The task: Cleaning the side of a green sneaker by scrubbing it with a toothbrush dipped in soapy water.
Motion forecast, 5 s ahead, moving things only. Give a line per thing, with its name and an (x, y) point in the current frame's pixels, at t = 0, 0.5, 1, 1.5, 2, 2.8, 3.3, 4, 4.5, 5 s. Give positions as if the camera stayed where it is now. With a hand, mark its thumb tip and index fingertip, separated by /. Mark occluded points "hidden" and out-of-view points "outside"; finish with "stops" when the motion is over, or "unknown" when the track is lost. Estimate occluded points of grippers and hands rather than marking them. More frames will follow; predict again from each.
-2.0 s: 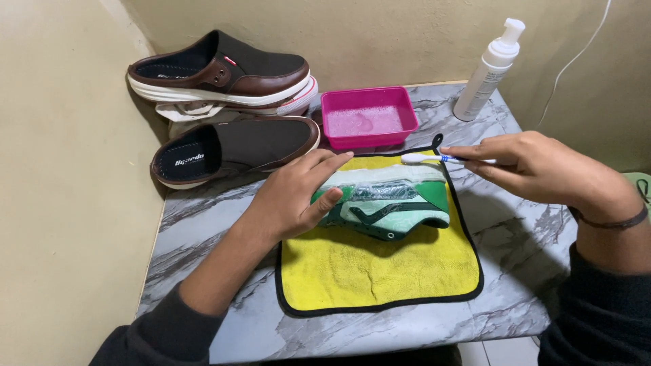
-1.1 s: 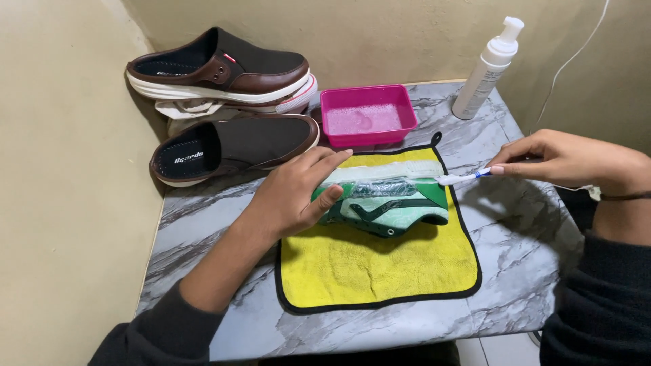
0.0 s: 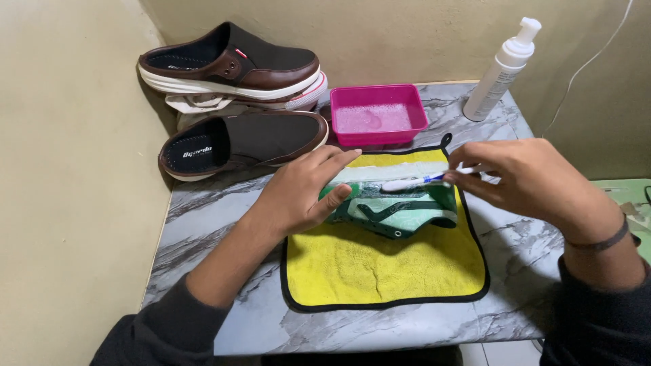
white and blue toothbrush: (437, 177) (418, 194) (397, 199) (386, 204) (377, 211) (403, 108) (428, 101) (476, 164) (449, 168) (439, 157)
right hand: (451, 182)/(456, 170) (427, 191)/(450, 192) (406, 202)/(427, 202) (394, 207)/(420, 207) (382, 214)/(402, 212) (422, 107)/(424, 106) (438, 110)/(438, 100) (501, 169)/(478, 163) (473, 175)/(450, 162) (464, 163)/(444, 153)

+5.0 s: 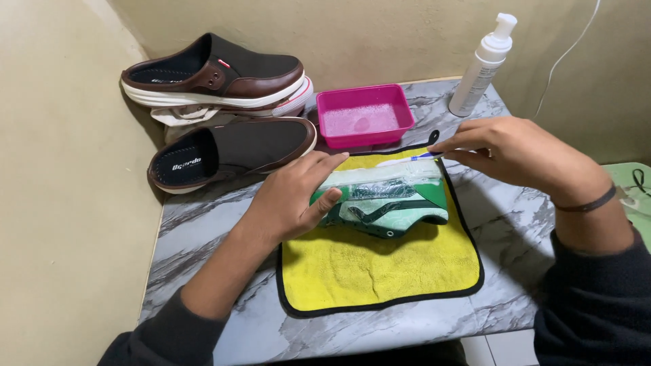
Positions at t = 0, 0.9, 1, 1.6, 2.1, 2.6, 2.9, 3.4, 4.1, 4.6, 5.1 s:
white and blue toothbrush: (427, 156) (452, 165) (469, 171) (459, 174) (448, 186) (419, 188) (375, 194) (392, 206) (362, 205) (359, 204) (415, 205)
right hand: (451, 160)/(432, 152) (474, 167)/(452, 159) (490, 172)/(468, 168) (479, 175)/(459, 170) (472, 186)/(452, 180) (439, 188)/(423, 179) (401, 183)/(380, 176) (410, 204)/(399, 193) (394, 188)/(367, 190) (388, 189)/(363, 186) (415, 211)/(425, 196)

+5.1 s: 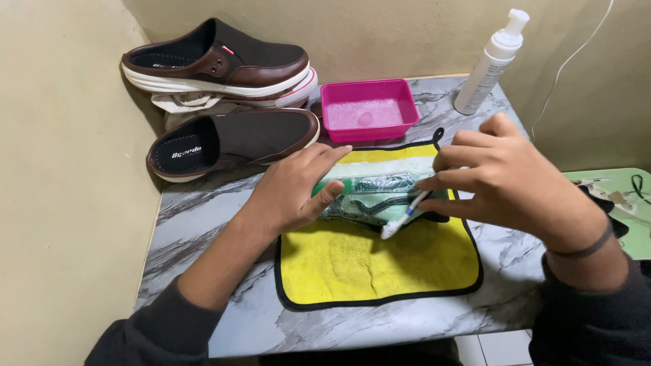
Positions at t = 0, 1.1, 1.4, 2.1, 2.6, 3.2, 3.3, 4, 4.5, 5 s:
white and blue toothbrush: (417, 200) (430, 192) (427, 158) (409, 148) (426, 149) (445, 151) (453, 142) (414, 172) (436, 159) (423, 160)
left hand: (340, 183)/(350, 148) (343, 184)/(351, 149) (343, 184)/(351, 148) (342, 183)/(352, 149) (341, 184)/(351, 148) (343, 183)/(352, 146) (352, 201)/(370, 149) (361, 192)/(356, 144) (362, 195)/(358, 151) (362, 195)/(358, 151)
right hand: (417, 207)/(427, 192) (435, 200)/(442, 182) (433, 168)/(445, 153) (416, 145)/(424, 143) (434, 155)/(438, 148) (456, 158)/(463, 150) (462, 148)/(473, 143) (423, 178)/(424, 166) (447, 169)/(448, 157) (430, 171)/(436, 160)

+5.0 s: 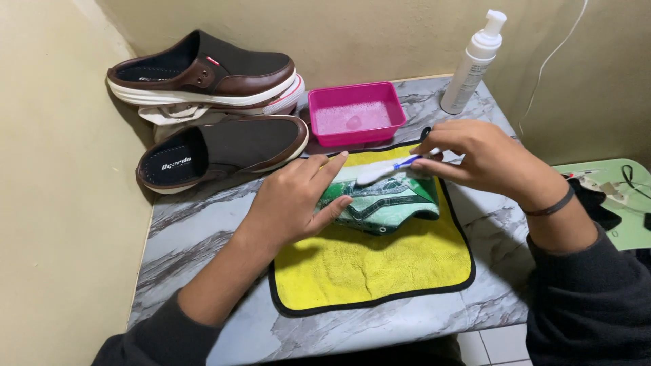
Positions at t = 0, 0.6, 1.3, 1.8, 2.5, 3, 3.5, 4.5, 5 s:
white and blue toothbrush: (409, 162) (426, 156) (470, 149) (473, 151) (423, 148) (385, 157) (381, 157) (363, 170) (410, 158)
left hand: (349, 199)/(345, 156) (349, 198)/(344, 157) (349, 198)/(344, 156) (350, 199)/(344, 156) (350, 198)/(343, 156) (321, 178)/(335, 136) (296, 168)/(319, 120) (303, 181)/(317, 117) (346, 204)/(341, 154)
right hand: (416, 172)/(421, 160) (438, 163)/(441, 154) (474, 155)/(474, 156) (475, 157)/(473, 168) (435, 154)/(421, 139) (404, 163)/(384, 151) (402, 163)/(378, 151) (394, 171)/(358, 163) (438, 161)/(404, 151)

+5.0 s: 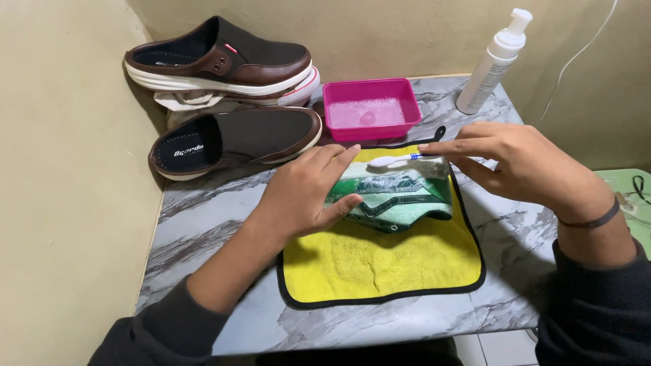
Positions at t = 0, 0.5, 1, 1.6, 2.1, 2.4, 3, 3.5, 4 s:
white and blue toothbrush: (426, 156) (437, 148) (415, 152) (373, 177) (370, 174) (387, 180) (398, 189) (409, 199) (427, 203)
left hand: (361, 199)/(357, 148) (360, 196)/(356, 152) (336, 177)/(356, 134) (313, 170)/(349, 130) (312, 170)/(352, 131) (316, 172)/(353, 135) (332, 184)/(360, 150) (348, 194)/(360, 161) (352, 194)/(360, 160)
right hand: (455, 160)/(421, 149) (467, 153)/(434, 141) (446, 160)/(411, 143) (410, 169)/(368, 168) (413, 166)/(365, 166) (434, 173)/(381, 175) (429, 186)/(391, 180) (436, 194)/(406, 189) (448, 197)/(439, 191)

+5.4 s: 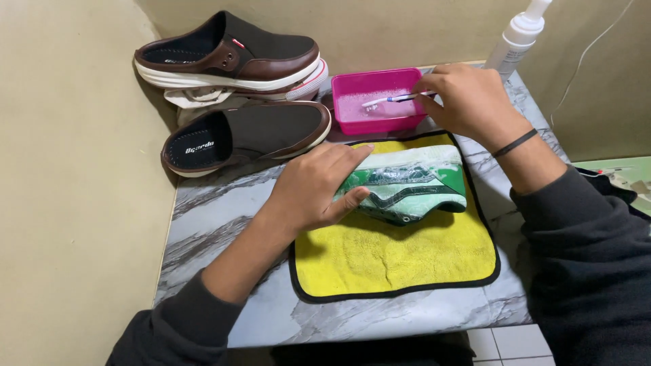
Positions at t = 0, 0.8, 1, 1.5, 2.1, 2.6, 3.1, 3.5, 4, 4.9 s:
white and blue toothbrush: (403, 98) (471, 144) (474, 141) (457, 142) (399, 143) (392, 151) (395, 153) (380, 162) (370, 169) (466, 143)
left hand: (367, 191)/(372, 150) (365, 189)/(371, 137) (366, 190)/(372, 135) (366, 191)/(370, 137) (316, 149)/(345, 112) (318, 153)/(347, 114) (317, 154)/(344, 113) (316, 155)/(345, 113) (315, 157)/(346, 114) (365, 180)/(368, 139)
right hand: (418, 96)/(414, 90) (496, 151)/(479, 139) (496, 149)/(480, 136) (480, 152)/(480, 148) (421, 147)/(427, 149) (413, 154)/(421, 156) (414, 152)/(427, 156) (409, 160)/(395, 158) (403, 164)/(384, 164) (488, 148)/(486, 143)

